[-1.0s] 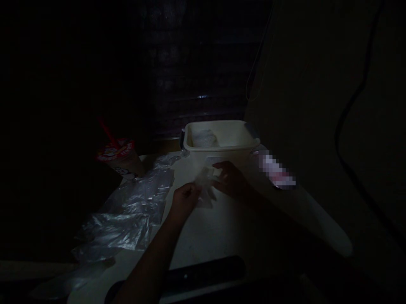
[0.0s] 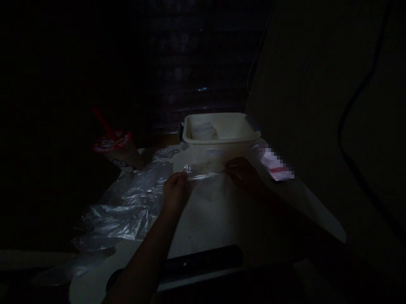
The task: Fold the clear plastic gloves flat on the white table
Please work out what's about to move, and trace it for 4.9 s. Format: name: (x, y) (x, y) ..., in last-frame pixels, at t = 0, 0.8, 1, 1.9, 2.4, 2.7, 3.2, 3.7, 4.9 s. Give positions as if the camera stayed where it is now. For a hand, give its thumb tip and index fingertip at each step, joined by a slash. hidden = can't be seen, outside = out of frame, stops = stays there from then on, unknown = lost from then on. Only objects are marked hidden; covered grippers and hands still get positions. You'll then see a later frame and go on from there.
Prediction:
clear plastic glove: (206, 174) (214, 184) (215, 183) (214, 184) (213, 184) (211, 181) (205, 188) (208, 193) (246, 219)
left hand: (187, 173)/(186, 182) (197, 185)/(201, 183) (198, 184)/(201, 184) unknown
right hand: (228, 173)/(222, 174) (228, 175)/(227, 177) (230, 171)/(229, 173) (234, 177)/(238, 182) (233, 176)/(233, 182) (235, 178)/(234, 182) (236, 179)/(234, 182) (239, 178)/(237, 173) (271, 187)/(260, 188)

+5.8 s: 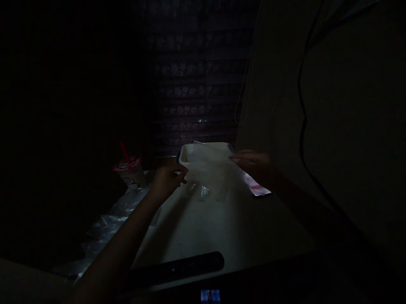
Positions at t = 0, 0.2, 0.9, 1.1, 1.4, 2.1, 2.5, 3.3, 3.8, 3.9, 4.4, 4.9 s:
clear plastic glove: (209, 171) (208, 186) (195, 209) (198, 209) (198, 214) (196, 217) stops
left hand: (187, 175)/(189, 176) (182, 193)/(186, 193) (214, 241)/(214, 217) (219, 249)/(216, 224) (228, 266)/(224, 235) (228, 264)/(229, 245) (225, 254)/(228, 240) (223, 256)/(229, 251) (224, 257)/(231, 252) (223, 258)/(231, 253) (219, 263)/(224, 262) (226, 253)/(226, 233)
right hand: (235, 162)/(229, 165) (240, 201)/(231, 198) (228, 238)/(219, 224) (233, 204)/(230, 200) (230, 205)/(231, 207) (207, 199)/(204, 194) (209, 196)/(206, 193) (215, 213)/(212, 210) (211, 204)/(212, 205) (211, 203)/(212, 206) (211, 209)/(213, 211) (213, 208)/(213, 209)

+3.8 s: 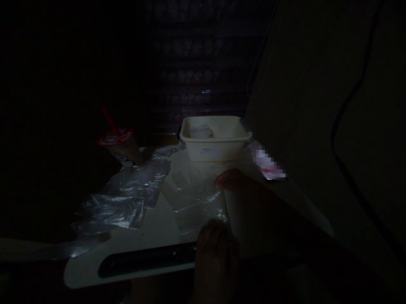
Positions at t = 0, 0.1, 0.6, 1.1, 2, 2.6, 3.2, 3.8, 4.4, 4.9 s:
left hand: (230, 244)/(238, 239) (229, 245)/(238, 241) (224, 249)/(229, 249) (231, 239)/(232, 218) (238, 264)/(233, 233) (229, 260)/(234, 237) (220, 262)/(225, 228) (184, 182)/(185, 171) (189, 184)/(178, 170) (189, 184)/(187, 184)
right hand: (216, 187)/(217, 187) (215, 186)/(216, 188) (215, 192)/(217, 193) (217, 190)/(217, 191) (210, 207)/(210, 177) (201, 189)/(201, 171) (208, 172)/(204, 169) (209, 180)/(204, 180) (209, 180)/(203, 177) (204, 180)/(197, 168)

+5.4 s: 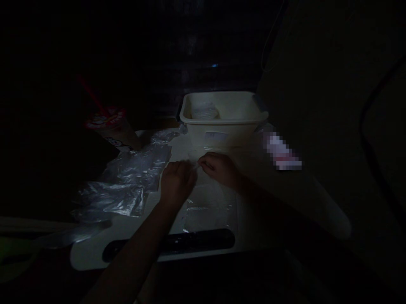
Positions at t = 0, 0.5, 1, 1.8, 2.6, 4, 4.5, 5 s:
left hand: (192, 173)/(190, 167) (190, 175)/(191, 169) (191, 177)/(193, 168) (190, 175)/(195, 168) (191, 179)/(194, 166) (200, 191)/(200, 174) (199, 190)/(200, 172) (181, 211)/(188, 189)
right hand: (202, 165)/(197, 166) (207, 165)/(201, 166) (208, 164)/(206, 165) (210, 170)/(203, 162) (208, 170)/(202, 160) (199, 182)/(206, 163) (204, 170)/(206, 156) (228, 259)/(216, 217)

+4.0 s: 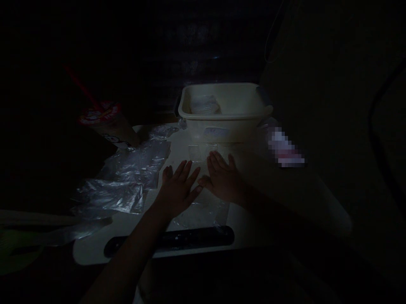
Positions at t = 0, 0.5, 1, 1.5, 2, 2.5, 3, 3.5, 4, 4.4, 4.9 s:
clear plastic glove: (202, 186) (203, 187) (205, 189) (210, 199) (217, 199) (217, 209) (219, 209) (216, 207) (217, 195) (212, 194) (211, 190)
left hand: (200, 188)/(200, 171) (199, 188)/(200, 169) (181, 208)/(187, 187) (178, 225)/(187, 201) (191, 228)/(202, 212) (195, 237)/(202, 229) (195, 218)/(204, 211) (190, 212)/(197, 205) (192, 203)/(195, 199) (191, 201)/(190, 195) (190, 199)/(188, 188)
right hand: (199, 179)/(206, 159) (204, 167)/(206, 153) (228, 256)/(216, 214) (237, 248)/(230, 245) (252, 236)/(236, 225) (246, 222)/(235, 215) (249, 221)/(236, 214) (249, 206)/(239, 203) (238, 190)/(238, 201) (233, 181)/(232, 185) (231, 180)/(230, 175)

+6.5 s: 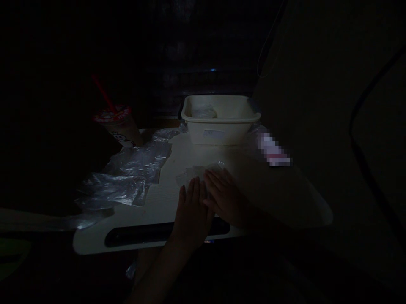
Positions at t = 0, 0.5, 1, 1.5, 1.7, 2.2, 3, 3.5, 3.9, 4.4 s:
left hand: (212, 204)/(206, 184) (204, 201)/(196, 184) (207, 193)/(201, 177) (207, 195)/(196, 176) (207, 196)/(196, 176) (205, 193)/(196, 176) (204, 194)/(196, 176) (193, 166)/(198, 165) (195, 163)/(194, 164) (197, 157)/(196, 155)
right hand: (206, 199)/(203, 179) (216, 201)/(220, 177) (207, 189)/(205, 172) (210, 188)/(213, 168) (209, 188)/(213, 168) unknown

